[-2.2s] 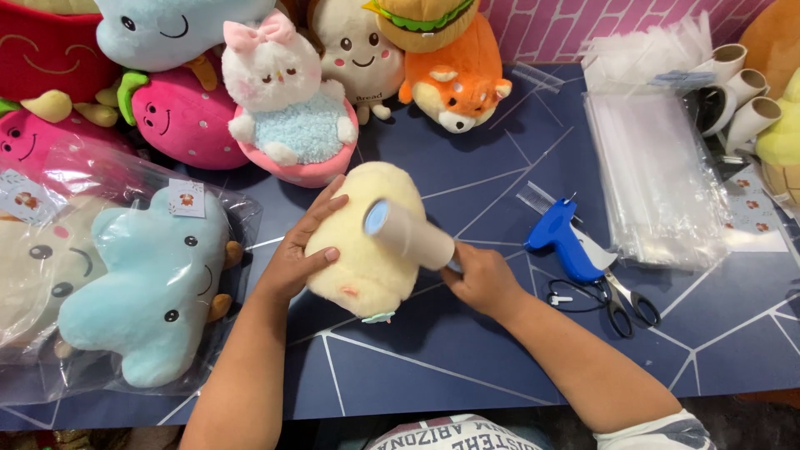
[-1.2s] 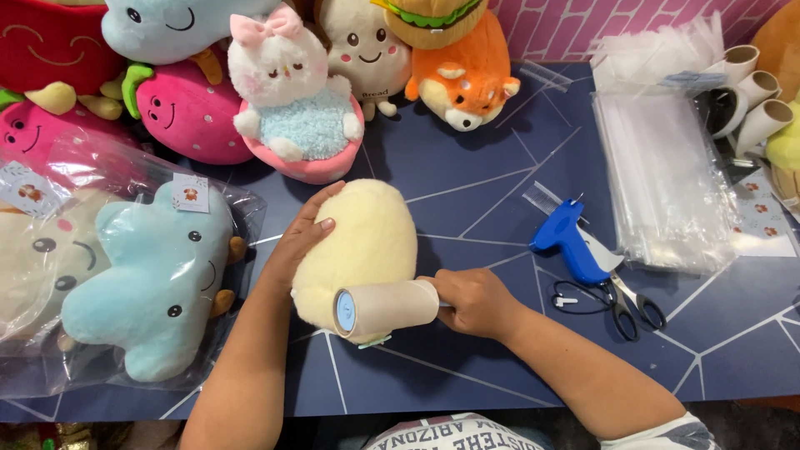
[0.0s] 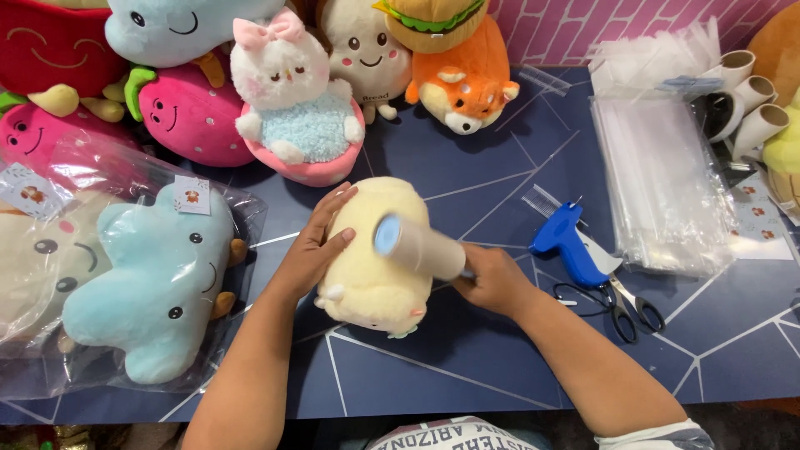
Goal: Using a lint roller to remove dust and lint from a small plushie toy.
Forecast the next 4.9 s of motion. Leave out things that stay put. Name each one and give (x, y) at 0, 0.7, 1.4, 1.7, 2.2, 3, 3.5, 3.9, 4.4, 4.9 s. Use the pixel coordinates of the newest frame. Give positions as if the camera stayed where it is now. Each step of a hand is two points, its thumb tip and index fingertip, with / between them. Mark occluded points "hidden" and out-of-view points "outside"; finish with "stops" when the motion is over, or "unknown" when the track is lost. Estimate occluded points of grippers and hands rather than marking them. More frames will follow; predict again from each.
pale yellow sheep plushie: (370, 260) (377, 259) (365, 243) (372, 252) (371, 254) (373, 252) (360, 247) (370, 255) (380, 258) (386, 254)
lint roller with blue handle: (422, 247) (427, 232) (415, 267) (430, 209) (424, 221) (427, 216) (405, 275) (419, 233) (426, 219) (450, 190)
left hand: (354, 232)/(356, 191) (355, 225)/(342, 192) (350, 231)/(331, 178) (353, 235)/(319, 174) (354, 240)/(316, 175) (324, 195)/(337, 188) (330, 210)/(323, 182) (338, 228)/(336, 177) (354, 227)/(346, 183) (342, 222)/(340, 187)
right hand: (443, 270)/(446, 259) (448, 267)/(447, 261) (445, 271)/(455, 274) (460, 255)/(464, 249) (455, 257)/(458, 253) (448, 258)/(450, 259) (443, 281)/(444, 279) (447, 264)/(449, 257) (454, 258)/(457, 246) (450, 242)/(457, 250)

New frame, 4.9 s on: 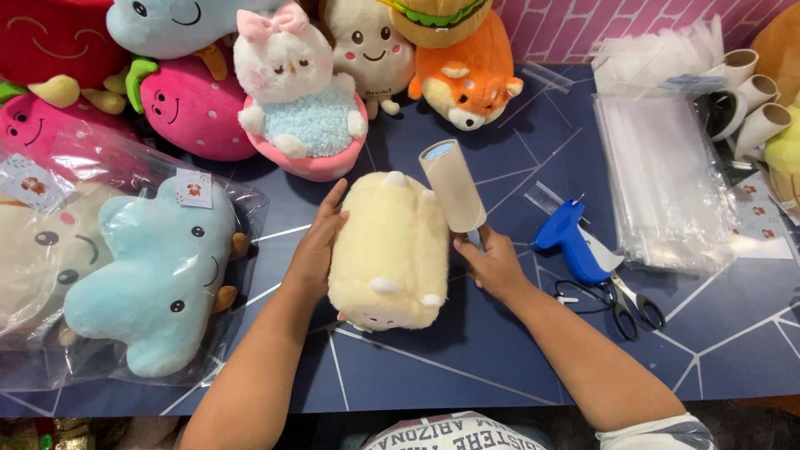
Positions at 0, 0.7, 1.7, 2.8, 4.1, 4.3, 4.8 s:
pale yellow sheep plushie: (389, 251) (412, 252) (416, 256) (425, 215) (382, 207) stops
lint roller with blue handle: (454, 188) (448, 185) (450, 173) (473, 157) (461, 194) (454, 207) (456, 204)
left hand: (345, 218)/(343, 183) (384, 258)/(357, 180) (375, 220)/(360, 195) (411, 277)/(359, 182) (394, 249)/(364, 198) stops
right hand: (453, 239)/(460, 248) (446, 254)/(449, 227) (446, 236)/(453, 216) (467, 230)/(464, 218) (482, 231)/(479, 240) (473, 244)/(476, 254) (473, 242)/(473, 252)

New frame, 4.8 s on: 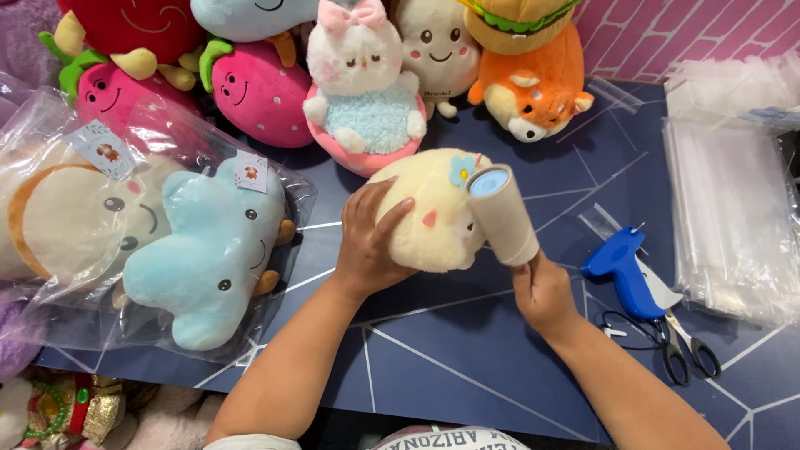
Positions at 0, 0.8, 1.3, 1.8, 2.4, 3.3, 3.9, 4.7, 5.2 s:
lint roller with blue handle: (504, 216) (494, 228) (495, 222) (449, 269) (465, 254) (444, 269) (448, 266) (497, 205) (500, 213)
left hand: (432, 256)/(414, 200) (433, 255)/(412, 198) (434, 253)/(411, 197) (431, 249)/(406, 193) (431, 252)/(405, 194) (425, 246)/(401, 194) (427, 249)/(399, 193) (422, 259)/(387, 186) (419, 261)/(386, 203)
right hand: (518, 258)/(514, 267) (512, 265)/(511, 267) (516, 261)/(516, 259) (481, 286)/(504, 301) (487, 276)/(506, 294) (477, 287)/(498, 299) (480, 285)/(500, 296) (515, 252)/(495, 283) (512, 259)/(495, 293)

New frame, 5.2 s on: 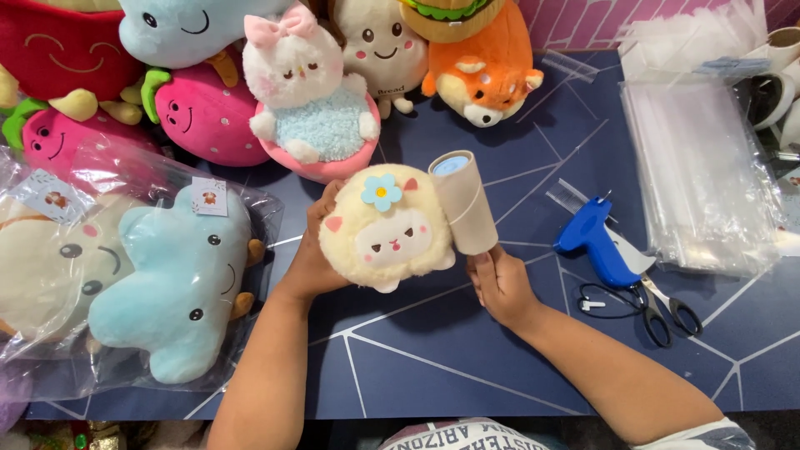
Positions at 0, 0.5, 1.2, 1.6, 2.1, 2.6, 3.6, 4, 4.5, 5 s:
pale yellow sheep plushie: (385, 226) (388, 222) (393, 203) (395, 193) (390, 192) (386, 194) (399, 221) (400, 219) (388, 216) (375, 238)
lint roller with blue handle: (464, 204) (460, 213) (462, 212) (428, 250) (416, 260) (441, 229) (470, 184) (469, 181) (463, 193) (477, 244)
left hand: (388, 264)/(345, 212) (394, 261)/(346, 209) (398, 245)/(349, 217) (393, 244)/(341, 217) (393, 240)/(335, 212) (394, 242)/(332, 210) (392, 253)/(347, 218) (389, 246)/(359, 216) (344, 214)/(316, 188) (308, 223)/(336, 191)
right hand: (481, 248)/(471, 284) (481, 255)/(470, 285) (471, 257)/(461, 289) (449, 276)/(462, 279) (445, 281)/(459, 286) (457, 263)/(463, 263) (491, 227)/(486, 266) (492, 222)/(483, 252) (481, 234)/(482, 264) (500, 264)/(508, 289)

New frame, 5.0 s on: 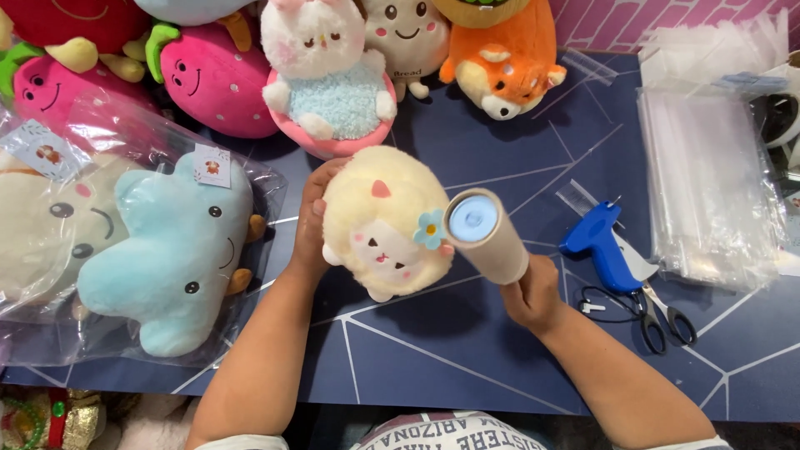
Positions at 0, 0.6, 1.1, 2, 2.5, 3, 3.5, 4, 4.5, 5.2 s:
pale yellow sheep plushie: (386, 222) (382, 239) (391, 246) (381, 242) (369, 234) (389, 225) (422, 214) (403, 207) (401, 202) (401, 192)
lint roller with blue handle: (488, 238) (455, 211) (458, 213) (452, 207) (443, 233) (467, 189) (481, 170) (477, 182) (478, 187) (485, 183)
left hand: (320, 201)/(349, 171) (333, 218)/(354, 191) (348, 232)/(366, 203) (335, 209)/(349, 201) (326, 196)/(331, 202) (329, 191)/(339, 202) (408, 245)/(381, 179) (396, 237)/(356, 177) (396, 233)/(350, 175) (398, 227)/(346, 176)
right hand: (510, 260)/(514, 285) (481, 249)/(476, 268) (485, 247)/(489, 258) (475, 254)/(468, 280) (460, 277)/(458, 308) (480, 245)/(457, 252) (498, 221)/(477, 230) (497, 236)/(481, 255) stops

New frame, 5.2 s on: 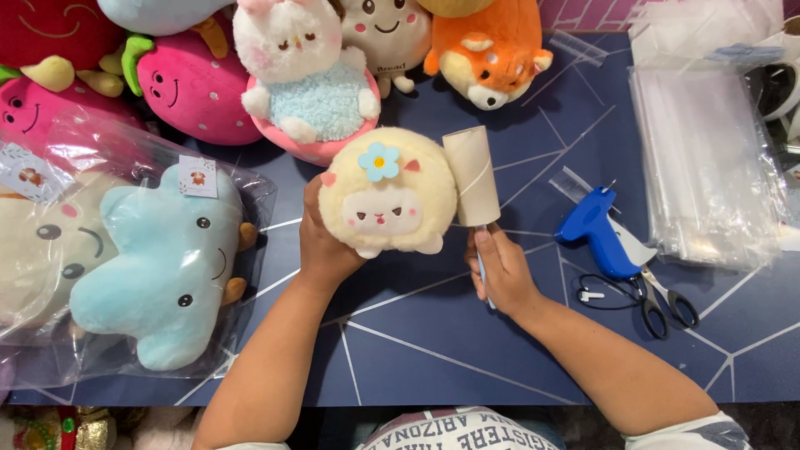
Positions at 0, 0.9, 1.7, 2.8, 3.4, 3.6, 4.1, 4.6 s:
pale yellow sheep plushie: (388, 193) (386, 187) (418, 204) (414, 191) (388, 195) (387, 191) (391, 202) (397, 211)
lint roller with blue handle: (472, 177) (474, 183) (493, 168) (486, 174) (464, 198) (462, 183) (467, 193) (471, 196)
left hand: (388, 228)/(330, 180) (393, 239)/(321, 172) (401, 257)/(359, 171) (409, 261)/(351, 175) (408, 260)/(332, 169) (404, 255)/(329, 169) (404, 269)/(334, 176) (401, 277)/(346, 188)
right hand: (486, 233)/(468, 254) (481, 237)/(463, 259) (497, 219)/(475, 242) (486, 227)/(466, 248) (472, 252)/(456, 276) (474, 236)/(458, 259) (475, 249)/(460, 274) (477, 250)/(464, 283)

